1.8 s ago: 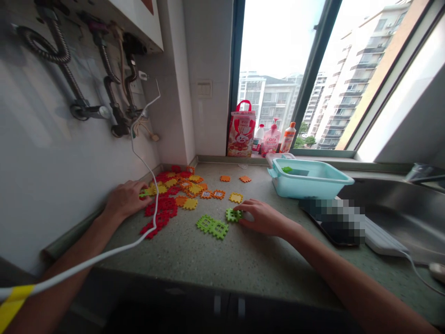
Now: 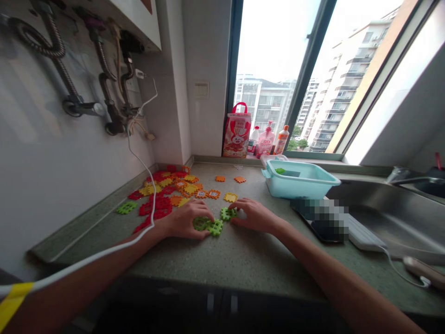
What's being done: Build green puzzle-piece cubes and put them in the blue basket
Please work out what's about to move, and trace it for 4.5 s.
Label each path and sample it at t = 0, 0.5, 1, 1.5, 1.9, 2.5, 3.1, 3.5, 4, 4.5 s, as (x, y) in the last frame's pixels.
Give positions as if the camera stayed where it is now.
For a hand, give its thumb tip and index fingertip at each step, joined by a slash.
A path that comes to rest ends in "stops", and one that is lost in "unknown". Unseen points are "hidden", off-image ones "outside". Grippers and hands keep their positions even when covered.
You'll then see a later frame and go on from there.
stack of green puzzle pieces: (228, 213) (228, 214) (230, 210) (229, 193) (227, 195) (226, 197) (226, 202) (221, 215) (216, 222) (218, 223)
left hand: (209, 234)/(214, 224) (207, 231)/(214, 223) (208, 232)/(215, 221) (228, 202)/(228, 186) (215, 210)/(219, 195) (213, 229)/(216, 217) (206, 228)/(217, 215) (204, 232)/(212, 219) (208, 232)/(213, 220) (138, 207)/(136, 205)
right hand: (232, 220)/(229, 211) (231, 222)/(228, 213) (231, 216)/(229, 209) (237, 190)/(231, 191) (231, 196)/(228, 194) (228, 203)/(227, 196) (229, 210)/(225, 201) (221, 223)/(218, 212) (214, 233)/(213, 221) (217, 235)/(213, 222)

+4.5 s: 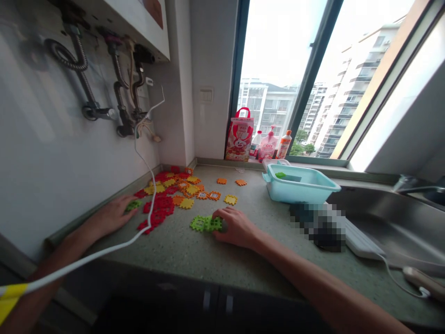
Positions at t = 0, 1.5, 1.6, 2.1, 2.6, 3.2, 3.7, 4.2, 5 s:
stack of green puzzle pieces: (216, 224) (236, 198) (233, 205) (223, 220) (224, 223) (224, 223) (224, 221) (225, 222) (225, 216)
green puzzle piece: (200, 224) (217, 217) (212, 217) (206, 206) (221, 203) (223, 216) hidden hidden hidden
left hand: (142, 204)/(141, 203) (223, 232)/(228, 220) (215, 234)/(222, 214) (205, 215)/(210, 206) (221, 214)/(222, 195) (215, 232)/(217, 213) (214, 230)/(215, 220) (213, 223)/(215, 222) (214, 219)/(214, 219)
right hand: (216, 235)/(212, 222) (238, 207)/(237, 195) (235, 215)/(232, 203) (226, 230)/(224, 218) (228, 214)/(227, 201) (231, 222)/(224, 212) (234, 223)/(227, 213) (234, 232)/(223, 211) (237, 223)/(233, 212)

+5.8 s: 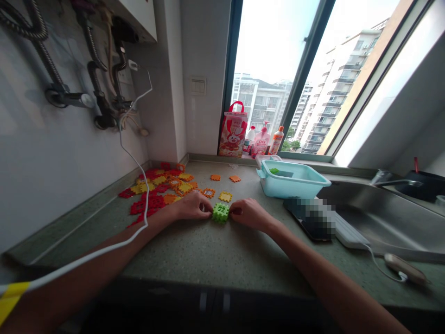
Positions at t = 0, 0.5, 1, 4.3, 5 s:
stack of green puzzle pieces: (221, 213) (220, 213) (221, 211) (282, 173) (282, 173)
left hand: (210, 215)/(212, 215) (210, 217)/(213, 207) (211, 221)/(221, 199) (165, 172)/(168, 171) (180, 206)/(181, 203)
right hand: (234, 215)/(230, 217) (225, 224)/(225, 197) (224, 223)/(220, 196) (238, 187)/(233, 179) (229, 208)/(230, 206)

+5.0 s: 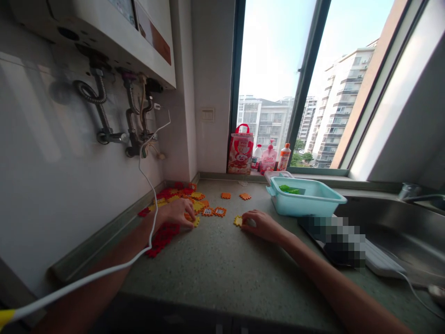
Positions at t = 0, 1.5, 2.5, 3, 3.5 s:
yellow puzzle piece: (238, 222) (226, 231) (235, 233) stops
left hand: (194, 225)/(195, 222) (196, 204)/(199, 203) (196, 213)/(192, 204) (188, 201)/(191, 196) (192, 208)/(189, 202)
right hand: (242, 227)/(243, 225) (230, 227)/(221, 223) (236, 240)/(233, 231) (236, 241)/(233, 231) (243, 243)/(234, 232)

